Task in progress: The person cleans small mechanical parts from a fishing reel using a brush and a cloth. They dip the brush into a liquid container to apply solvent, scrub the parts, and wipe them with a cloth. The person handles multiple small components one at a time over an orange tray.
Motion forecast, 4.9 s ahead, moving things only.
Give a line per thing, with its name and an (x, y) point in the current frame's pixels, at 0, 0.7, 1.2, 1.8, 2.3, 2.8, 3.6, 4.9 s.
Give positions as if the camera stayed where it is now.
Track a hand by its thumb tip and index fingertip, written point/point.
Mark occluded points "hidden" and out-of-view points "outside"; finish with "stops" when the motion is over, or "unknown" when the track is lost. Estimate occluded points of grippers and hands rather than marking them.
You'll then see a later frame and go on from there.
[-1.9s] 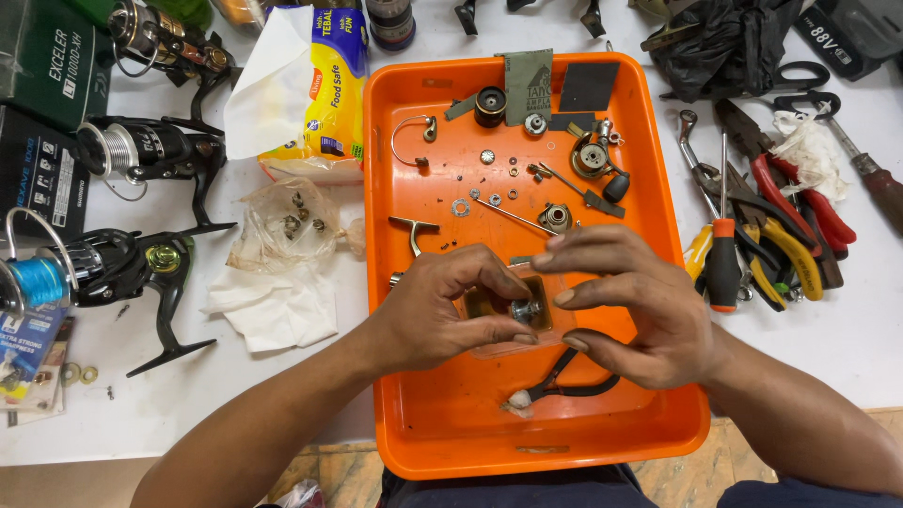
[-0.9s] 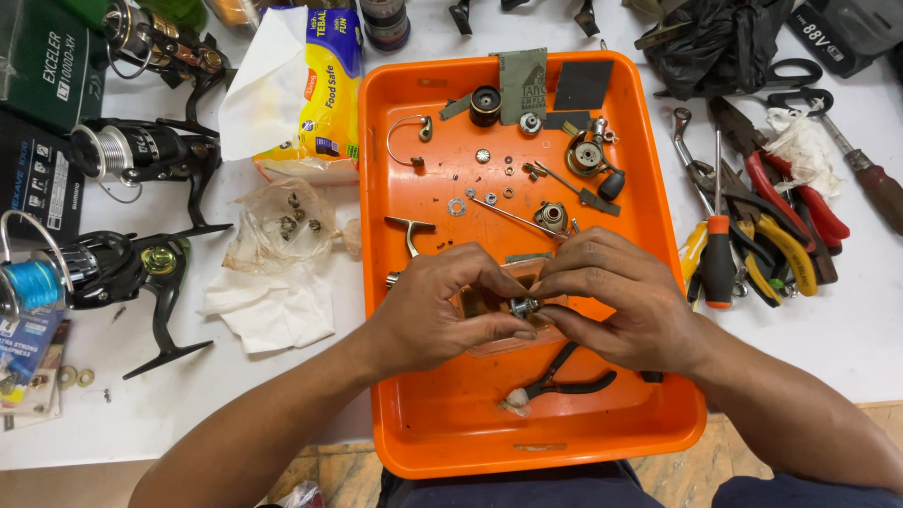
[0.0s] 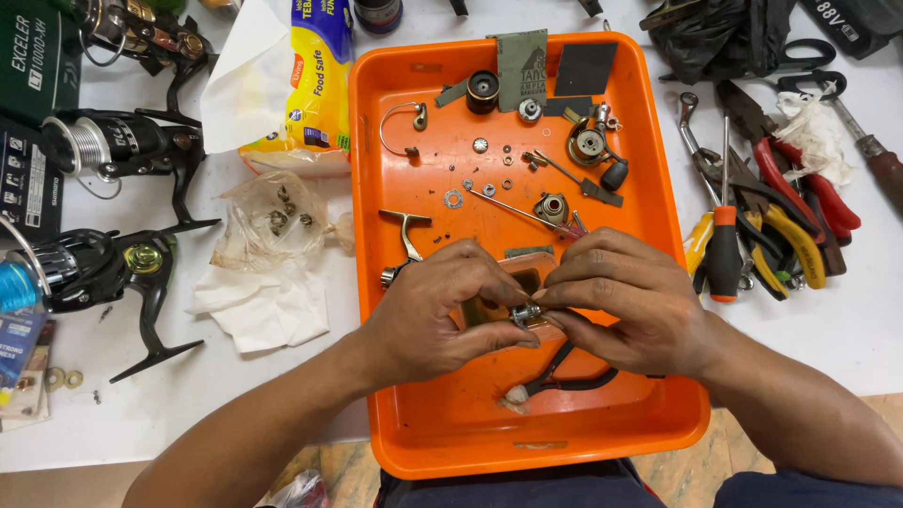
small metal reel part: (525, 315) (526, 313) (524, 297) (509, 298) (502, 305) (490, 286) (489, 290) (459, 250)
left hand: (534, 344)/(519, 308) (536, 344)/(521, 308) (533, 321)/(525, 285) (508, 313)/(521, 285) (504, 304)/(497, 298) (482, 289)/(490, 277) (490, 291)/(495, 281) (462, 258)/(468, 237)
right hand: (546, 314)/(544, 298) (545, 310)/(541, 295) (561, 296)/(554, 273) (643, 158)/(662, 160) (694, 160)/(705, 143) (775, 170)/(773, 156) (811, 159)/(812, 154) (678, 140)/(676, 112)

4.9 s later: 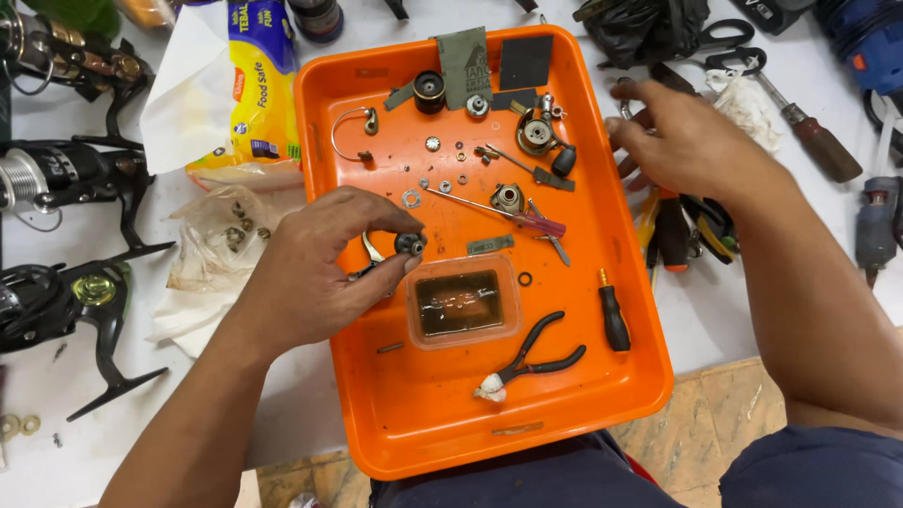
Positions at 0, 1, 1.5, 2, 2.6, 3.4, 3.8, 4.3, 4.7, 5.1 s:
small metal reel part: (409, 246) (441, 278) (448, 285) (453, 291) (458, 293) stops
long wooden paintbrush with black band: hidden (615, 162) (658, 128) (683, 95) (677, 181) (625, 217) (651, 291) (623, 320) (625, 323) (631, 311)
left hand: (413, 253)/(416, 233) (444, 287)/(448, 267) (449, 295)/(453, 278) (453, 300)/(460, 283) (458, 297)/(457, 279) (447, 297)/(454, 283) (449, 300)/(461, 289) (461, 308)/(457, 293) stops
right hand: (612, 122)/(610, 97) (607, 144)/(637, 174) (664, 120)/(665, 138) (681, 137)/(670, 142) (854, 145)/(788, 154) (527, 253)/(516, 262) (553, 288)/(546, 289) (530, 309)/(518, 313) (533, 306)/(518, 310) (536, 297)/(525, 304)

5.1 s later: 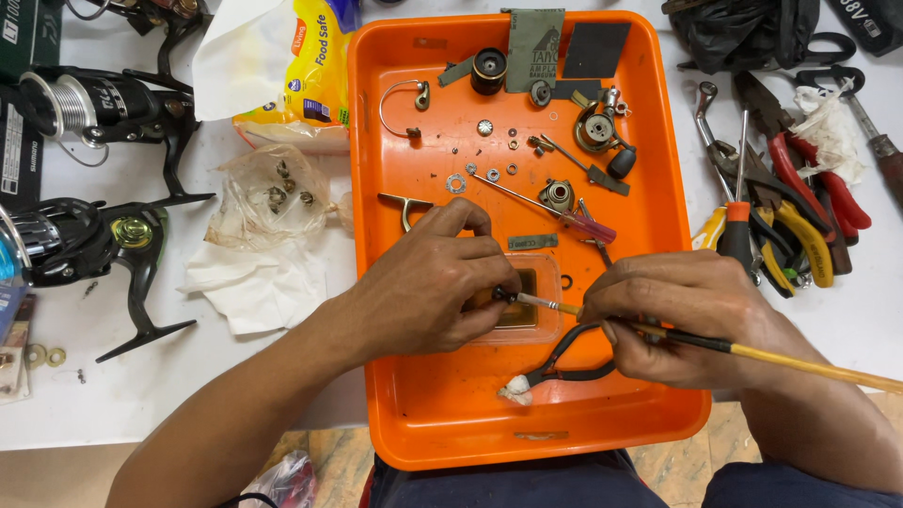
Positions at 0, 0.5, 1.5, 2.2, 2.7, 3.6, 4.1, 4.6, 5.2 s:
long wooden paintbrush with black band: (713, 343) (729, 326) (744, 334) (737, 353) (726, 361) (716, 380) (696, 311) (736, 284) (718, 292)
left hand: (506, 303)/(510, 288) (506, 290)/(514, 279) (510, 286)/(520, 280) (524, 301)/(521, 277) (517, 290)/(521, 279) (514, 289)/(522, 281) (506, 292)/(517, 279) stops
right hand: (604, 310)/(588, 316) (613, 298)/(604, 305) (599, 314)/(586, 303) (592, 320)/(583, 303) (591, 323)/(580, 308) (587, 339)/(572, 320) (547, 305)/(554, 296) (589, 301)/(593, 283) (571, 300)/(584, 289)

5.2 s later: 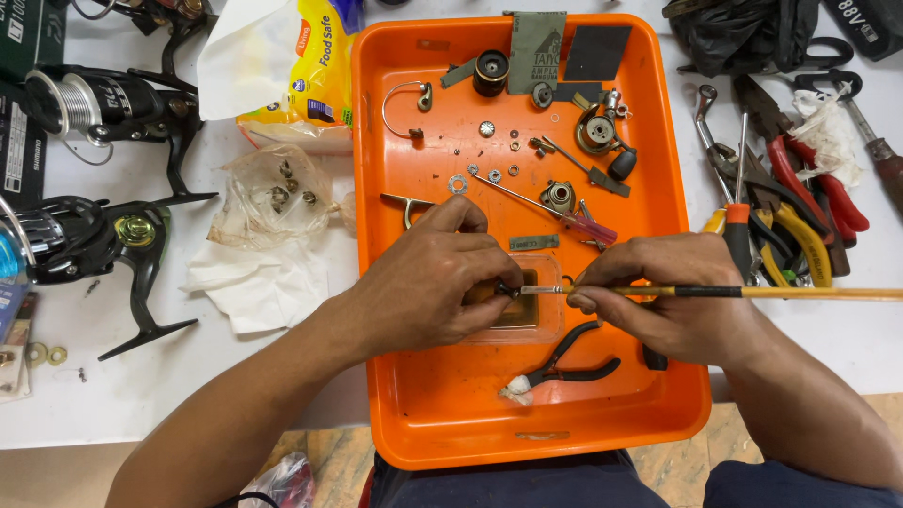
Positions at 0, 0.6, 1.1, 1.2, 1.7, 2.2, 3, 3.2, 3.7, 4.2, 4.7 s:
long wooden paintbrush with black band: (720, 292) (724, 297) (737, 296) (732, 297) (714, 313) (700, 352) (711, 345) (714, 346) (719, 348) (730, 353) (721, 354)
right hand: (573, 300)/(586, 289) (581, 299)/(589, 287) (593, 287)/(596, 279) (592, 291)/(596, 283) (578, 310)/(578, 300) (575, 329)/(562, 324) (585, 326)/(572, 312) (587, 324)/(575, 310) (590, 325)/(578, 313) stops

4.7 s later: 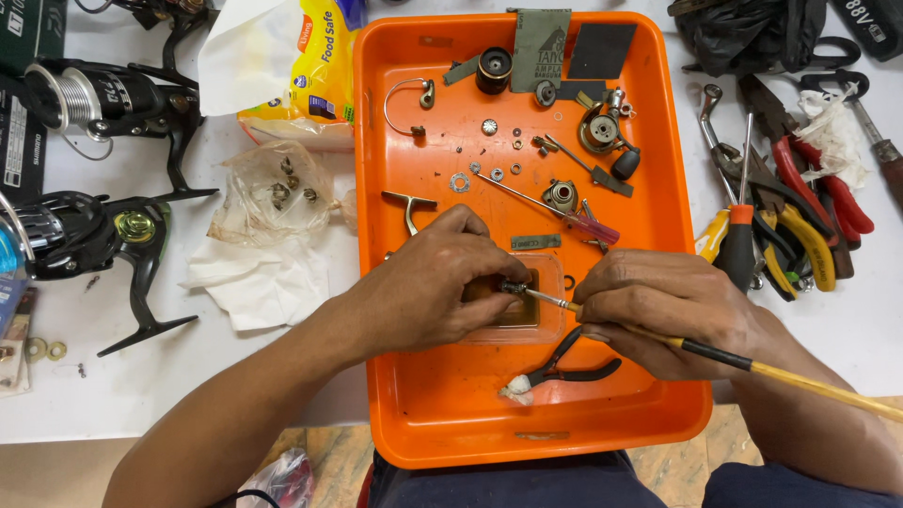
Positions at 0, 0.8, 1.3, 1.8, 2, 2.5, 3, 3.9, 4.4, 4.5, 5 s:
small metal reel part: (509, 286) (507, 285) (501, 285) (491, 288) (490, 290) (492, 294) (492, 294) (489, 293) stops
long wooden paintbrush with black band: (724, 357) (695, 247) (695, 273) (675, 309) (674, 302) (673, 306) (673, 291) (676, 286) (676, 291) (673, 295) (669, 301)
left hand: (517, 305)/(530, 285) (500, 283)/(509, 274) (501, 281)/(485, 273) (490, 277)/(488, 271) (487, 280)/(479, 278) (484, 279)/(476, 282) (485, 280)/(476, 285) (488, 282)/(479, 280) (489, 282)/(483, 282) (480, 281)/(479, 285) (466, 276)/(473, 275)
right hand: (590, 332)/(582, 318) (562, 288)/(567, 273) (563, 283)/(562, 280) (534, 302)/(529, 289) (534, 304)/(532, 290) (535, 310)/(535, 299) (537, 301)/(533, 290) (540, 292)/(538, 282) (541, 294)/(538, 281) (535, 301)/(533, 290) (535, 298)/(530, 285)

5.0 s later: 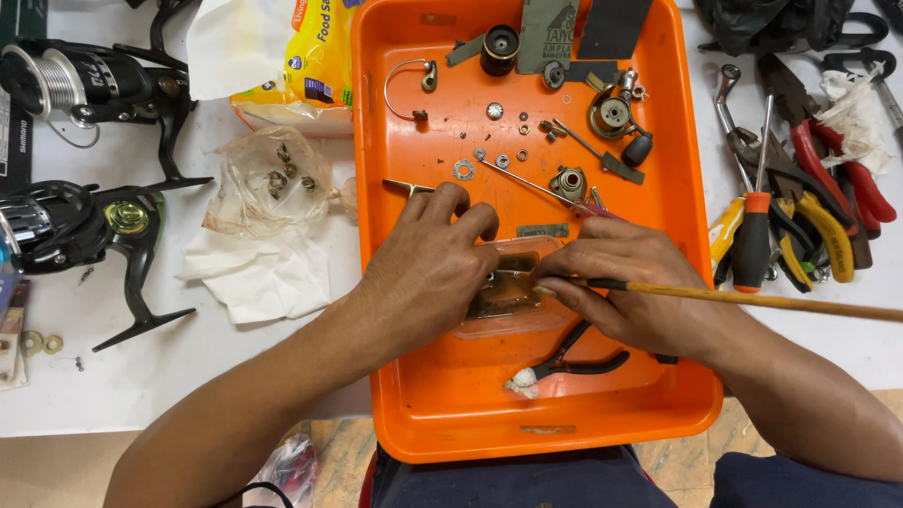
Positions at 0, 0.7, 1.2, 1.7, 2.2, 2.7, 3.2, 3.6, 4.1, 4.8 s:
long wooden paintbrush with black band: (684, 292) (685, 299) (686, 290) (685, 305) (682, 336) (683, 341) (684, 322) (688, 295) (683, 309) (684, 291)
right hand: (542, 289)/(537, 275) (540, 294)/(537, 286) (540, 293)/(535, 284) (541, 292)/(530, 283) (537, 309)/(526, 300) (541, 302)/(531, 293) (537, 307)/(529, 295) (542, 294)/(542, 286) (535, 299)/(528, 290) (539, 290)/(532, 279)

